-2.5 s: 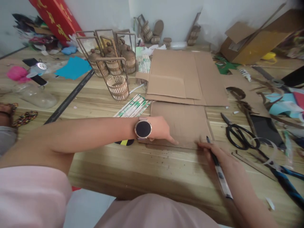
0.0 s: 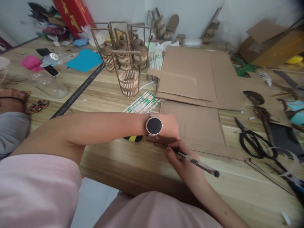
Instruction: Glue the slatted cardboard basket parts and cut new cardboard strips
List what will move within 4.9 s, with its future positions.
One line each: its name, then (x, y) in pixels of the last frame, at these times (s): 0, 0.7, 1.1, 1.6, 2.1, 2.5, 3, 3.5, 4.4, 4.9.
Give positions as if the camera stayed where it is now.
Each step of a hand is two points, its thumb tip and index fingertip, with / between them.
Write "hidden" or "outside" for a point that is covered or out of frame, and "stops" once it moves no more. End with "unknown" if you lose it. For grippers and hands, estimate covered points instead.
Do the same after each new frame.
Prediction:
black and clear pen: (194, 161) (193, 161) (225, 165) (244, 167) (222, 140) (197, 116) (195, 111) stops
long cardboard strip: hidden (198, 146) (197, 146) (193, 144) (194, 132) (191, 131) (196, 131) stops
black and yellow utility knife: (130, 138) (130, 138) (130, 138) (130, 138) (130, 138) (130, 138) (130, 138) (130, 138) (125, 132) (221, 147)
right hand: (170, 148)/(170, 152) (169, 149)/(168, 150) (193, 151)/(193, 155) (227, 155)/(222, 148) (216, 134)/(209, 128) (212, 125)/(210, 115) (289, 173)/(286, 178) (232, 143)/(227, 144) (133, 138)/(134, 135) (204, 133)/(190, 136)

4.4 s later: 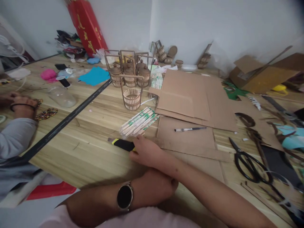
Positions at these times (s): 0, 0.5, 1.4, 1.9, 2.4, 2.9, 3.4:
long cardboard strip: (191, 149) (191, 149) (191, 149) (191, 149) (187, 146) (184, 146) (184, 146)
black and yellow utility knife: (125, 145) (197, 164) (205, 168) (232, 179) (200, 169) (195, 168) (192, 167)
left hand: (172, 181)/(174, 177) (173, 183)/(176, 175) (174, 185)/(176, 172) (168, 171)/(169, 166) (180, 147)/(183, 137) (182, 152)/(184, 138) (181, 152)/(184, 139)
right hand: (131, 151)/(132, 147) (196, 152)/(185, 153) (198, 168)/(193, 156) (220, 164)/(213, 166) (192, 168)/(192, 166) (189, 167)/(191, 167) (190, 165)/(189, 165)

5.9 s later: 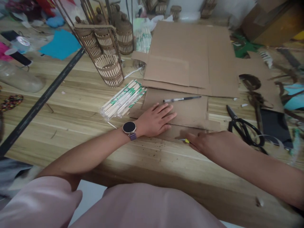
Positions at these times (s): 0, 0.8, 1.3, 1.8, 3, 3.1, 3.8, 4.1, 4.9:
black and yellow utility knife: hidden hidden (202, 146) (212, 149) (230, 153) (231, 154) (233, 155) stops

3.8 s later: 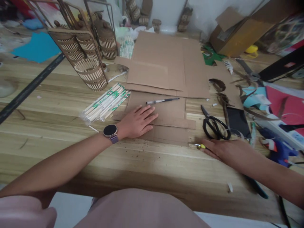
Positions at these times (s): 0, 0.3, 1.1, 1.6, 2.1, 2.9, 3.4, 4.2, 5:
black and yellow utility knife: (208, 149) (208, 149) (209, 148) (166, 138) (163, 138) hidden hidden (207, 148) (187, 144)
left hand: (152, 127)/(157, 115) (152, 127)/(157, 115) (153, 127)/(157, 115) (152, 123)/(156, 114) (152, 123)/(156, 114) (153, 124)/(156, 115) (152, 125)/(156, 114) (151, 125)/(156, 115) (142, 116)/(146, 108)
right hand: (201, 147)/(204, 148) (204, 146)/(202, 147) (207, 146)/(204, 145) (161, 139)/(165, 137) (159, 138)/(163, 137) unknown

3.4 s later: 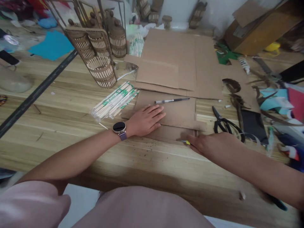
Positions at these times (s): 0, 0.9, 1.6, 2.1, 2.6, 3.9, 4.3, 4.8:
black and yellow utility knife: hidden (217, 152) (196, 146) (181, 142) (161, 138) (161, 138) (168, 140) (184, 142)
left hand: (160, 125)/(164, 114) (159, 124)/(164, 114) (151, 115)/(155, 107) (159, 118)/(161, 110) (162, 126)/(165, 113) stops

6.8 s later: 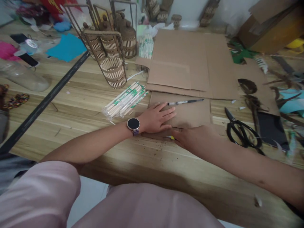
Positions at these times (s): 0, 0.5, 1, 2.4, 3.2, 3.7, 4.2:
long cardboard strip: (179, 124) (178, 121) (179, 116) stops
black and yellow utility knife: (176, 140) (215, 146) (189, 142) (159, 135) (160, 136) (183, 140) (158, 135)
left hand: (171, 127)/(175, 114) (171, 123)/(175, 114) (170, 123)/(171, 121) (172, 122)/(178, 114) (170, 125)/(179, 117) (172, 126)/(180, 116) (172, 123)/(178, 113)
right hand: (179, 136)/(177, 136) (206, 145)/(202, 144) (181, 141)/(184, 141) (161, 132)/(164, 134) (175, 132)/(166, 135) (185, 139)/(183, 139) (155, 133)/(161, 134)

